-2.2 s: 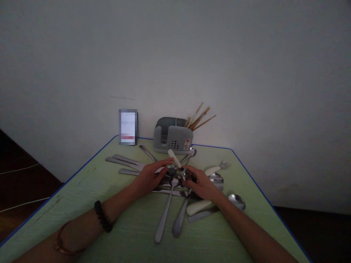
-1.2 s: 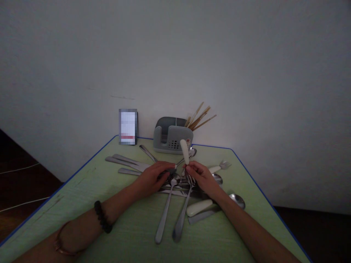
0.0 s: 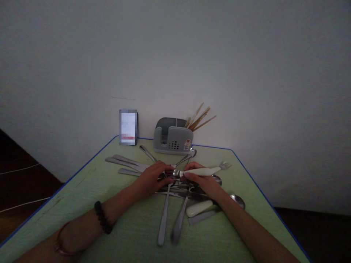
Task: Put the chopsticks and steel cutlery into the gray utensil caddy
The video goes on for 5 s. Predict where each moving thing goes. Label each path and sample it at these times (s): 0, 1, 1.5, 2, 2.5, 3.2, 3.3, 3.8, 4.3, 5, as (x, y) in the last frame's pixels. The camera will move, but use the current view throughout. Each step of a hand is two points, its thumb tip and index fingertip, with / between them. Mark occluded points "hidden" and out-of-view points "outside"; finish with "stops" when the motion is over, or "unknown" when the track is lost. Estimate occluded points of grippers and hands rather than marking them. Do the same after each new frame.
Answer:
white-handled fork: (193, 172) (189, 165) (188, 164) (183, 168) (179, 171) (179, 171) (178, 171) (178, 171) (183, 135) (164, 125)
left hand: (172, 180)/(174, 170) (173, 178)/(172, 168) (171, 172)/(170, 169) (165, 165)/(166, 166) (166, 167)/(167, 172) (166, 168)/(165, 174) (165, 168)/(164, 175) (166, 169)/(166, 174) (159, 158)/(161, 164) (158, 155)/(160, 163)
right hand: (185, 173)/(185, 171) (191, 161)/(193, 160) (192, 160)/(191, 162) (185, 167)/(187, 175) (184, 169)/(185, 174) (183, 169)/(183, 170) (183, 169)/(183, 170) (183, 169)/(184, 170) (188, 136)/(188, 135) (163, 127)/(164, 121)

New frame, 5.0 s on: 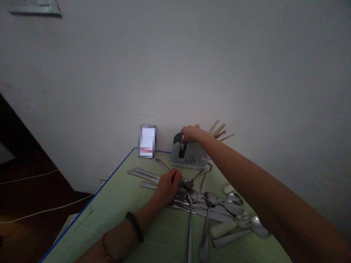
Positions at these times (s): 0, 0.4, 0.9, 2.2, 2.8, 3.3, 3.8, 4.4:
white-handled fork: (183, 141) (180, 138) (175, 144) hidden hidden hidden hidden hidden
white-handled fork: (232, 187) (232, 187) hidden (228, 186) (236, 187) (242, 192) stops
white-handled fork: (230, 226) (230, 226) (230, 226) (237, 238) (239, 238) (246, 245) (243, 244) (243, 244)
long steel spoon: (190, 226) (190, 226) (190, 226) (190, 226) (191, 227) (188, 235) (193, 243) (190, 244)
steel spoon: (207, 224) (207, 224) (207, 224) (207, 224) (210, 217) (206, 217) (204, 219) (203, 220)
large steel soup spoon: (241, 234) (241, 234) (241, 234) (246, 244) (246, 242) (248, 245) (244, 243) (244, 243)
steel table knife: (200, 213) (200, 213) (200, 213) (200, 213) (194, 220) (191, 224) (193, 226) (189, 224)
steel table knife: (160, 190) (160, 190) (160, 190) (164, 193) (155, 203) (159, 202) (165, 202) (164, 200)
left hand: (180, 171)/(181, 179) (180, 171)/(181, 179) (179, 172)/(180, 179) (180, 183)/(184, 178) (183, 202)/(176, 178) (184, 215)/(181, 179) (189, 202)/(190, 191) (189, 202)/(191, 198)
right hand: (181, 143)/(182, 137) (180, 139)/(180, 135) (193, 147)/(189, 144) (215, 188)/(216, 181) (218, 186)/(217, 181) (212, 188)/(215, 185) (213, 188)/(216, 187) (210, 187)/(212, 187)

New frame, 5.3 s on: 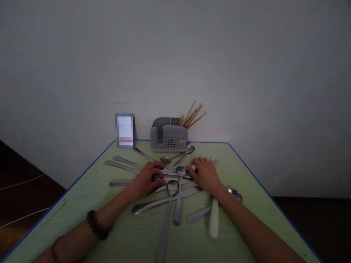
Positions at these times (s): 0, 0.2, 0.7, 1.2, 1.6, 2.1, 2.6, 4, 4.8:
white-handled fork: (205, 164) (205, 164) (205, 164) (205, 164) (205, 164) (205, 164) (205, 164) (205, 164) (188, 167)
long steel spoon: (167, 217) (167, 217) (167, 217) (166, 218) (160, 217) (149, 207) (144, 206) (147, 203) (154, 209)
steel table knife: (166, 199) (166, 199) (166, 199) (166, 199) (168, 197) (169, 195) (171, 194) stops
left hand: (165, 181)/(162, 180) (165, 180)/(162, 180) (164, 180)/(160, 181) (171, 192)/(172, 178) (168, 197)/(177, 179) (168, 187)/(176, 178) (168, 187)/(175, 184) (170, 191)/(175, 185) (167, 182)/(171, 166)
right hand: (188, 166)/(192, 166) (188, 166)/(192, 166) (188, 166)/(192, 166) (189, 166)/(192, 166) (193, 164)/(196, 164) (193, 164)/(196, 164) (193, 164)/(196, 164) (193, 164)/(196, 164) (200, 147)/(199, 154)

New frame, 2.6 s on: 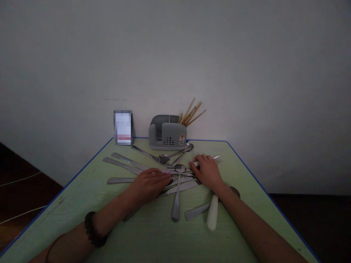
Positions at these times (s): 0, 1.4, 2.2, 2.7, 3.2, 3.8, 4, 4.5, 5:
white-handled fork: (207, 161) (207, 161) (187, 164) (162, 181) (162, 183) (167, 169) (170, 156) (156, 109) (151, 121)
long steel spoon: (143, 203) (146, 201) (153, 206) (153, 207) (156, 208) stops
left hand: (166, 184)/(174, 182) (169, 189)/(174, 183) (166, 179)/(170, 164) (160, 176)/(166, 168) (160, 176)/(164, 168) (160, 170)/(165, 164) (162, 168)/(163, 167) (160, 171)/(162, 169) (159, 171)/(161, 168)
right hand: (192, 162)/(195, 162) (191, 162)/(194, 162) (199, 145)/(197, 151) (166, 177)/(171, 173) (158, 193)/(159, 184) (174, 173)/(170, 167) (174, 153)/(174, 156) (158, 107)/(155, 105) (155, 121)/(150, 119)

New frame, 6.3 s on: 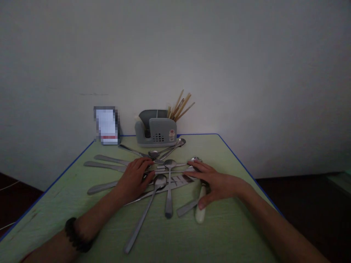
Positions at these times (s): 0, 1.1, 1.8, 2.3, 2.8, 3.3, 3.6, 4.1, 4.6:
white-handled fork: (202, 199) (184, 174) (181, 164) (181, 164) (178, 167) (185, 164) (188, 163) hidden hidden
long steel spoon: (146, 208) (150, 207) (155, 203) (156, 204) (159, 211) stops
steel spoon: (169, 187) (169, 186) (167, 183) (168, 181) (168, 180) (169, 179) (171, 176) (171, 175) (175, 174)
large steel soup spoon: (202, 200) (196, 176) (191, 168) (190, 167) (188, 168) (187, 166) (189, 165) stops
steel table knife: (160, 190) (155, 190) (151, 191) (151, 192) stops
left hand: (154, 172)/(155, 164) (159, 171)/(158, 153) (160, 169)/(161, 158) (159, 170)/(161, 156) (161, 173)/(163, 159) (159, 172)/(160, 157) (158, 171)/(164, 166) (159, 171)/(164, 161) (161, 174)/(165, 165)
right hand: (200, 210)/(185, 174) (181, 162)/(184, 164) (176, 156)/(177, 144) (178, 153)/(178, 144) (174, 162)/(168, 155) (174, 160)/(173, 160) (181, 156)/(178, 156) (176, 163)/(171, 161) (179, 159)/(176, 160)

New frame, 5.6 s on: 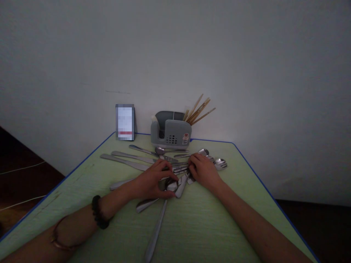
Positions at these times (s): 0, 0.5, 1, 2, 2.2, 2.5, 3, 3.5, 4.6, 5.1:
long steel spoon: (161, 216) (156, 206) (153, 192) (160, 204) stops
left hand: (173, 195)/(178, 181) (174, 186)/(181, 176) (171, 182)/(178, 177) (171, 178)/(171, 161) (172, 179)/(172, 161) (171, 177)/(172, 162) (173, 182)/(181, 171) (174, 180)/(179, 170) (170, 172)/(174, 166) (153, 152)/(157, 153)
right hand: (191, 164)/(189, 164) (191, 164)/(188, 164) (191, 164)/(188, 163) (191, 160)/(193, 163) (191, 158)/(194, 163) (194, 155)/(197, 162) (194, 156)/(201, 168) (198, 154)/(205, 166) (209, 147)/(203, 160) (197, 155)/(196, 166)

